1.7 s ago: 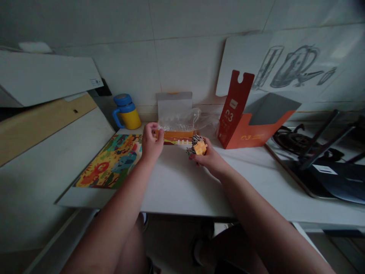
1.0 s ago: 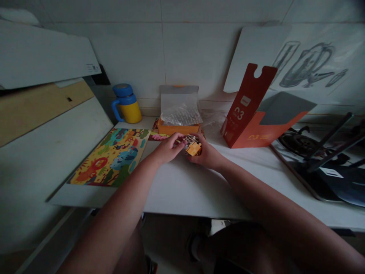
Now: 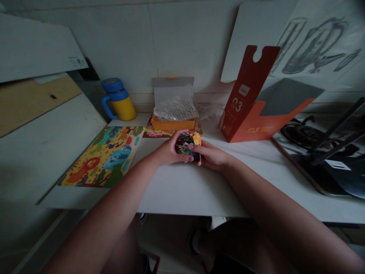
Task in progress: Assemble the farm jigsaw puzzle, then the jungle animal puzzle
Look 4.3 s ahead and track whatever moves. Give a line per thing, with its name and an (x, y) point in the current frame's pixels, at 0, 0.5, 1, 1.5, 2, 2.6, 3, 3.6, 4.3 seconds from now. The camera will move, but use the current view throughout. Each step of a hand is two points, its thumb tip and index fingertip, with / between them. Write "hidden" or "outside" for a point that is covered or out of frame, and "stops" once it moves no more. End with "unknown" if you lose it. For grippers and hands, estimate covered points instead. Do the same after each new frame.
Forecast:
bunch of colorful jigsaw pieces: (187, 145) (182, 140) (173, 135) (172, 135) (173, 135) (173, 135) (173, 135) (184, 141) (187, 139)
left hand: (193, 160)/(190, 132) (190, 152)/(183, 131) (182, 139)/(173, 127) (181, 137)/(173, 128) (182, 138)/(173, 128) (181, 137)/(173, 128) (181, 137)/(174, 128) (192, 145)/(186, 133) (189, 147)/(187, 139)
right hand: (188, 147)/(184, 145) (192, 134)/(193, 143) (201, 149)/(198, 141) (196, 150)/(196, 139) (195, 155)/(197, 147) (195, 157)/(193, 152) (205, 153)/(203, 150) (182, 154)/(181, 134) (189, 137)/(193, 136)

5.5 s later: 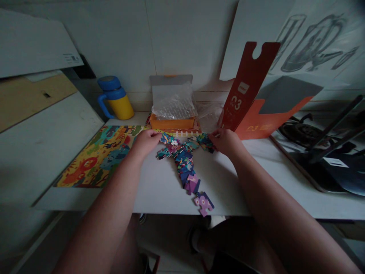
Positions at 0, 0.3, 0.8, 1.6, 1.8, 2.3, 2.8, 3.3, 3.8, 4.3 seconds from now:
left hand: (162, 135)/(161, 139) (150, 132)/(151, 137) (138, 135)/(131, 132) (164, 143)/(167, 140) (173, 144)/(179, 142) (169, 144)/(169, 144) (179, 158)/(176, 149) (175, 144)/(174, 146) (174, 143)/(177, 143) (174, 144)/(179, 142)
right hand: (210, 135)/(210, 139) (214, 133)/(215, 137) (223, 136)/(227, 136) (216, 147)/(213, 144) (206, 145)/(195, 135) (209, 144)/(207, 141) (198, 150)/(193, 146) (201, 149)/(197, 147) (199, 147)/(196, 144) (183, 164)/(178, 148)

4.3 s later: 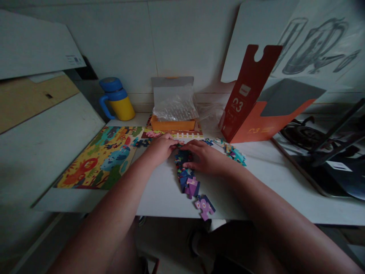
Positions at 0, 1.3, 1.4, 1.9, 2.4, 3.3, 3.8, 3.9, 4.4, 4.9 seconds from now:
left hand: (174, 146)/(180, 143) (172, 133)/(170, 133) (170, 134)/(168, 131) (176, 145)/(180, 143) (172, 146)/(175, 145) (183, 159)/(181, 151) (181, 157)/(182, 148) (177, 156)/(179, 148) (181, 155)/(179, 149) (184, 159)/(184, 150)
right hand: (183, 166)/(179, 149) (203, 142)/(202, 135) (204, 142)/(202, 136) (186, 158)/(187, 147) (197, 149)/(197, 149) (199, 147)/(201, 143) (199, 152)/(200, 147) (200, 149)/(204, 146) (196, 148)/(197, 136) (197, 151)/(197, 142)

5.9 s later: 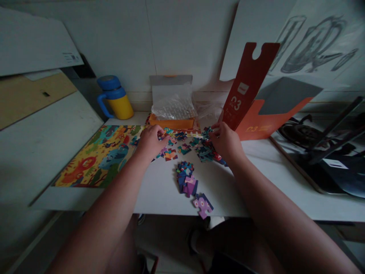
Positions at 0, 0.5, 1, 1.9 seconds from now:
left hand: (167, 136)/(163, 135) (159, 135)/(162, 136) (169, 144)/(174, 143) (168, 144)/(170, 144)
right hand: (211, 134)/(211, 129) (209, 136)/(206, 130) (207, 148)/(208, 141) (216, 137)/(221, 130)

